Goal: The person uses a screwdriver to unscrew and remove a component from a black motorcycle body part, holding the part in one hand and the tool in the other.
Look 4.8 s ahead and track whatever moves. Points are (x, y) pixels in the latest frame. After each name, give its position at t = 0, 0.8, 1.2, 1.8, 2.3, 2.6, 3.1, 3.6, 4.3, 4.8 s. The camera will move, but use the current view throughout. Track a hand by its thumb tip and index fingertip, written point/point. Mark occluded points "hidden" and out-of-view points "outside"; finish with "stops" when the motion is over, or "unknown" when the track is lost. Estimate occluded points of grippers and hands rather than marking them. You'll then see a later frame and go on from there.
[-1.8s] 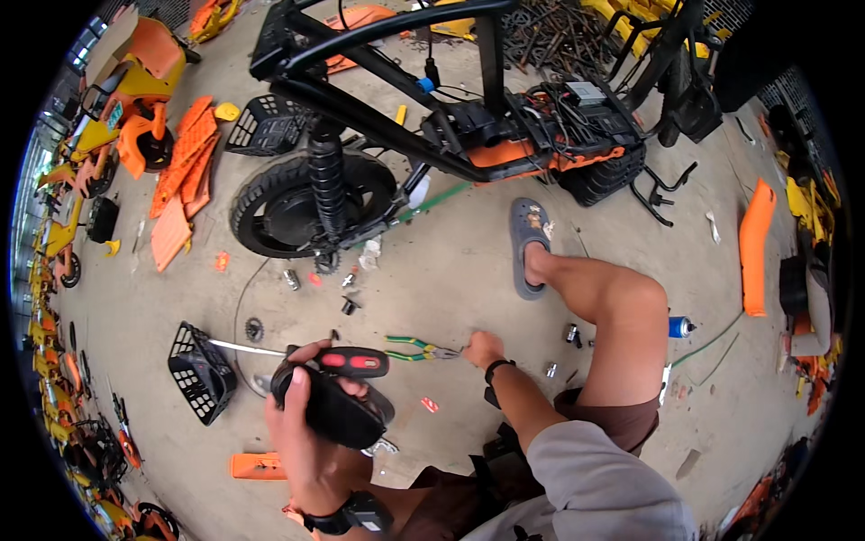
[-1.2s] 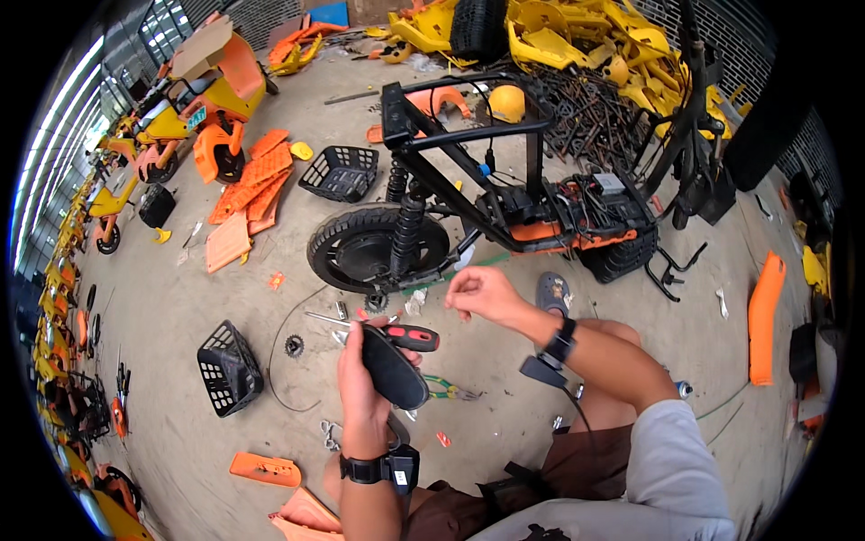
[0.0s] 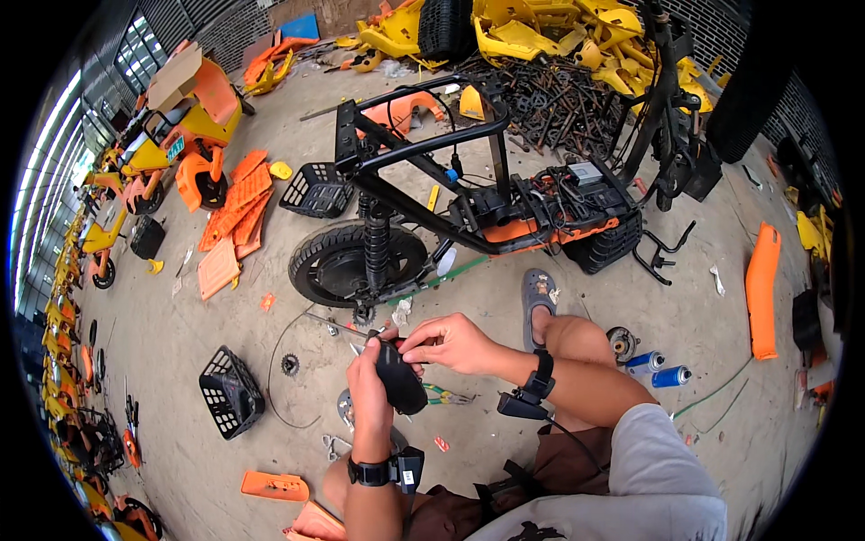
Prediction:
black oval motorcycle part: (400, 379) (403, 385) (403, 384) (403, 385) (400, 384) (398, 385) (399, 388) (394, 386) (371, 380) (339, 378)
black and red screwdriver: (368, 334) (379, 337) (384, 339) (386, 338) (384, 338) (382, 341) (382, 344) (378, 345) (400, 301) (414, 342)
left hand: (368, 340)/(393, 333) (380, 345)/(403, 339) (377, 343)/(404, 341) (378, 343)/(408, 343) (370, 343)/(404, 342) (368, 342)/(403, 343) (369, 346)/(403, 346) (360, 343)/(394, 343) (328, 345)/(359, 331) (292, 355)/(321, 342)
right hand: (409, 356)/(402, 353) (411, 364)/(404, 359) (412, 363)/(404, 361) (413, 363)/(405, 365) (409, 361)/(403, 364) (408, 359)/(405, 370) (405, 360)/(403, 367) (403, 356)/(406, 358) (426, 319)/(417, 305) (454, 348)/(446, 329)

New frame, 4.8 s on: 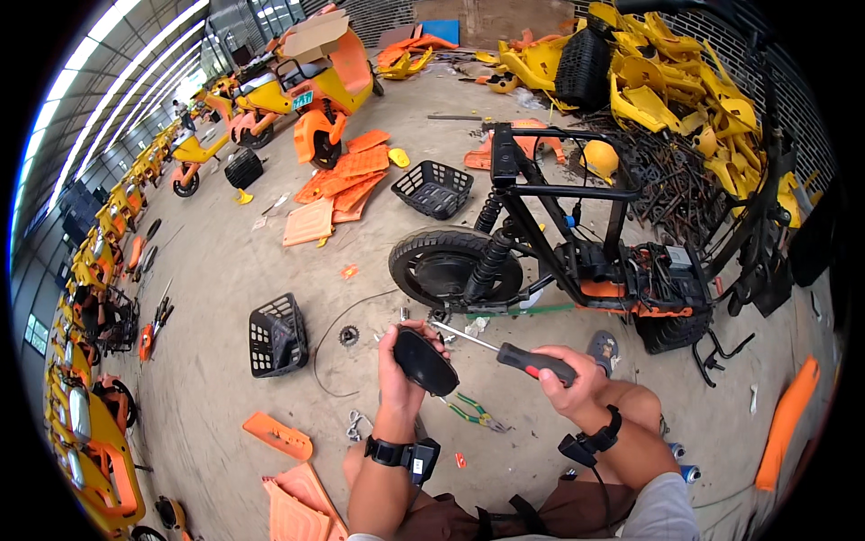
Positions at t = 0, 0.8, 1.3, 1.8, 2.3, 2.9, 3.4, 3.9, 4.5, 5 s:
black oval motorcycle part: (424, 362) (422, 361) (418, 362) (413, 367) (411, 361) (409, 364) (402, 369) stops
black and red screwdriver: (508, 354) (496, 365) (495, 360) (489, 362) (489, 350) (492, 351) (487, 357) stops
left hand: (390, 326)/(421, 325) (388, 327)/(414, 323) (394, 329)/(413, 328) (396, 336)/(409, 333) (406, 337)/(413, 334) (380, 360)/(401, 330) (362, 374)/(390, 334) (371, 384)/(389, 341) stops
right hand: (541, 370)/(539, 352) (530, 381)/(527, 363) (530, 370)/(524, 357) (526, 369)/(524, 351) (536, 346)/(530, 332) (536, 355)/(538, 327) (533, 367)/(539, 332) (532, 357)/(531, 333) (530, 359)/(530, 329) (532, 356)/(531, 325)

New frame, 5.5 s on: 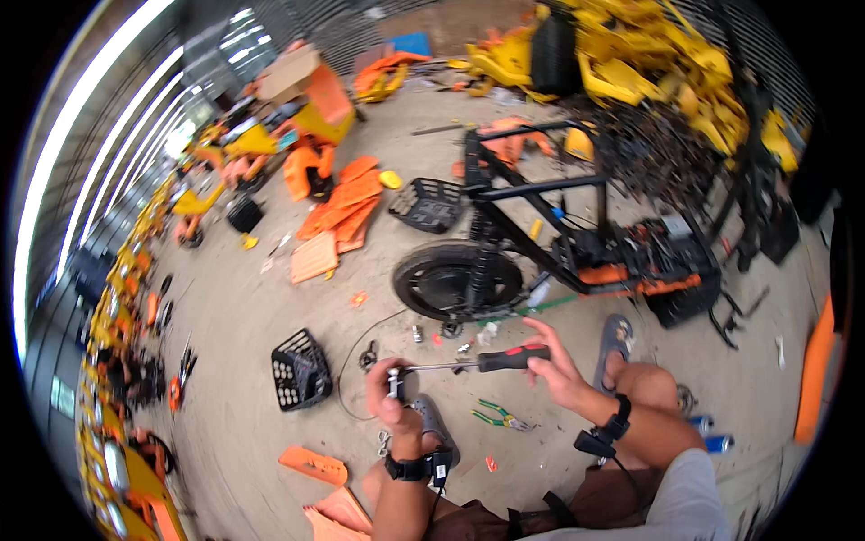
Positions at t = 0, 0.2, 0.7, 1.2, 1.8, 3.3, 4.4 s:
black oval motorcycle part: (403, 385) (424, 373) (421, 370) (412, 377) (412, 377) (411, 364) (407, 388)
black and red screwdriver: (484, 361) (512, 350) (507, 352) (487, 361) (486, 360) (492, 362) (489, 368)
left hand: (390, 400)/(397, 361) (424, 383)/(420, 351) (419, 380)/(417, 350) (391, 384)/(401, 352) (386, 377)/(398, 349) (404, 367)/(411, 347) (394, 408)/(387, 357)
right hand: (533, 353)/(531, 318) (555, 339)/(553, 306) (549, 339)/(546, 310) (533, 349)/(527, 324) (528, 354)/(522, 339) (535, 349)/(526, 350) (529, 372)/(532, 354)

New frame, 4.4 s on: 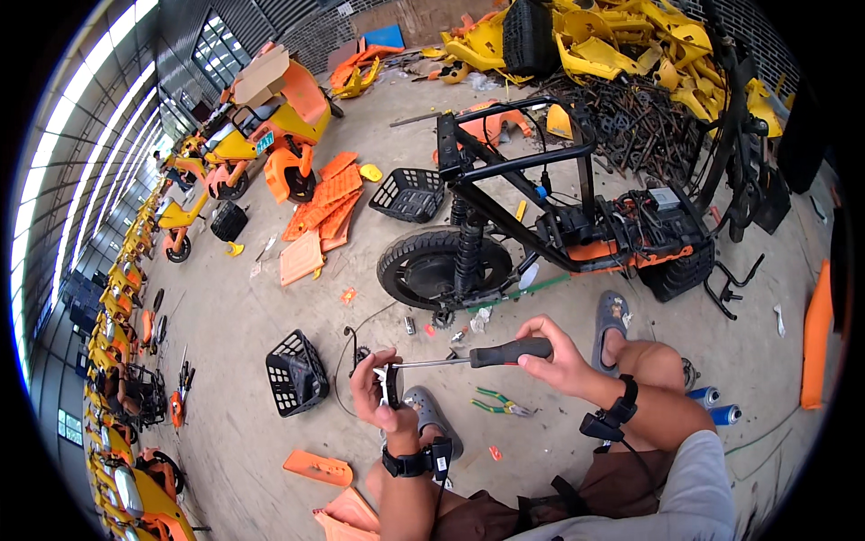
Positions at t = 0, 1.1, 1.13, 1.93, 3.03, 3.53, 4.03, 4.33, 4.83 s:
black oval motorcycle part: (392, 385) (408, 392) (408, 391) (411, 368) (407, 386) (411, 381) (434, 368) (451, 360) (470, 357)
black and red screwdriver: (476, 357) (492, 368) (492, 367) (528, 331) (577, 411) (569, 416) (527, 380) (525, 320) (524, 324)
left hand: (380, 408)/(370, 355) (378, 412)/(391, 363) (378, 411)/(391, 362) (357, 340)/(394, 331) (349, 357)/(394, 348) (355, 351)/(398, 343) (376, 334)/(422, 327) (396, 328)/(441, 323) (430, 322)/(465, 320)
right hand: (518, 357)/(519, 338) (517, 376)/(524, 354) (516, 375)/(523, 354) (531, 334)/(529, 348) (567, 415)/(572, 418) (563, 420)/(570, 420) (520, 387)/(527, 384) (510, 336)/(514, 332) (506, 343)/(502, 340)

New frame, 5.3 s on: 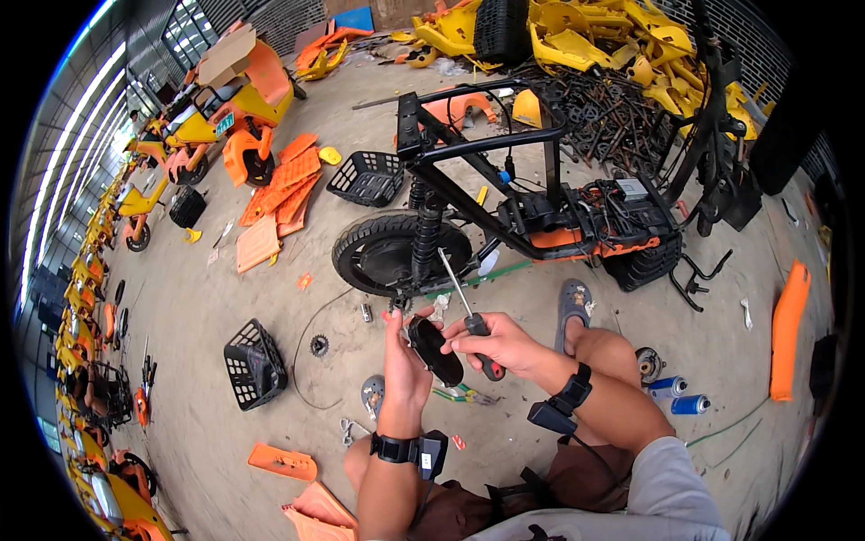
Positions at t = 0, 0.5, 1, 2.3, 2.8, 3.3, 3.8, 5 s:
black oval motorcycle part: (434, 350) (432, 352) (438, 352) (450, 359) (447, 358) (448, 357) (441, 347) (336, 374)
black and red screwdriver: (474, 322) (473, 321) (477, 317) (460, 342) (462, 342) (468, 336) (483, 312) (471, 343)
left hand: (392, 312)/(430, 309) (387, 313)/(426, 314) (395, 311)/(430, 314) (423, 314)/(439, 316) (432, 317)/(438, 316) (425, 316)/(435, 315) (411, 312)/(429, 314) (281, 371)/(316, 353)
right hand: (457, 343)/(448, 338) (453, 338)/(445, 336) (455, 332)/(445, 329) (456, 347)/(459, 337) (455, 350)/(458, 336) (452, 345)/(456, 332) (464, 322)/(466, 319) (466, 348)/(474, 347)

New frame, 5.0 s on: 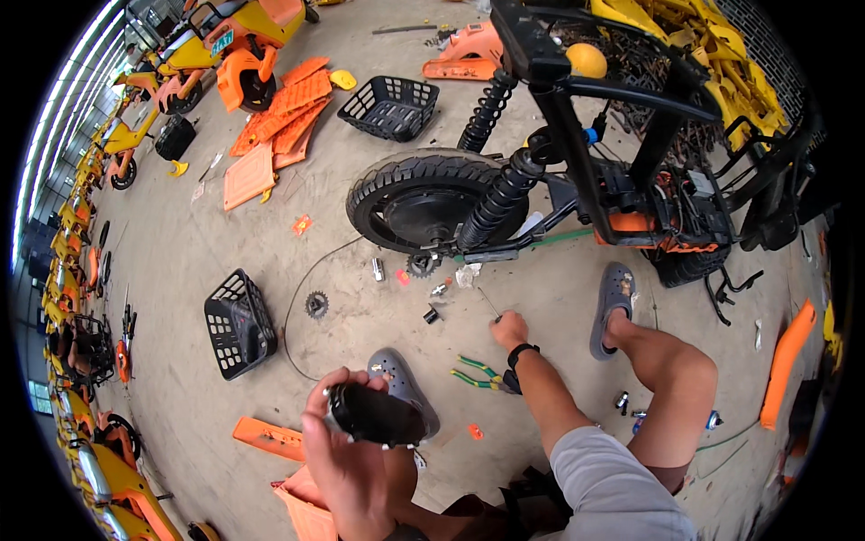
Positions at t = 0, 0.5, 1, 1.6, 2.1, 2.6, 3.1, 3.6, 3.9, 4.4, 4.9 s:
black oval motorcycle part: (376, 415) (382, 400) (473, 378) (524, 352) (525, 355) (528, 356) (531, 358) (531, 356) (521, 353) (507, 354) (446, 330)
black and red screwdriver: (497, 316) (493, 327) (569, 293) (601, 314) (578, 330) (569, 332) (570, 328) (574, 320) (579, 314) (566, 317) (550, 348)
left hand: (286, 416)/(340, 376) (316, 391)/(354, 357) (385, 329)/(459, 322) (535, 351)/(528, 319) (544, 362)/(531, 321) (538, 367)/(532, 321) (538, 372)/(531, 330) (534, 371)/(531, 329) (533, 365)/(518, 326) (518, 343)/(504, 310) (461, 338)/(433, 304)
right hand: (491, 323)/(499, 321) (484, 335)/(492, 335) (538, 294)/(531, 291) (573, 325)/(563, 319) (551, 341)/(546, 331) (543, 344)/(542, 332) (546, 348)/(547, 333) (541, 343)/(546, 338) (548, 333)/(550, 323) (570, 313)/(552, 300) (561, 373)/(565, 333)

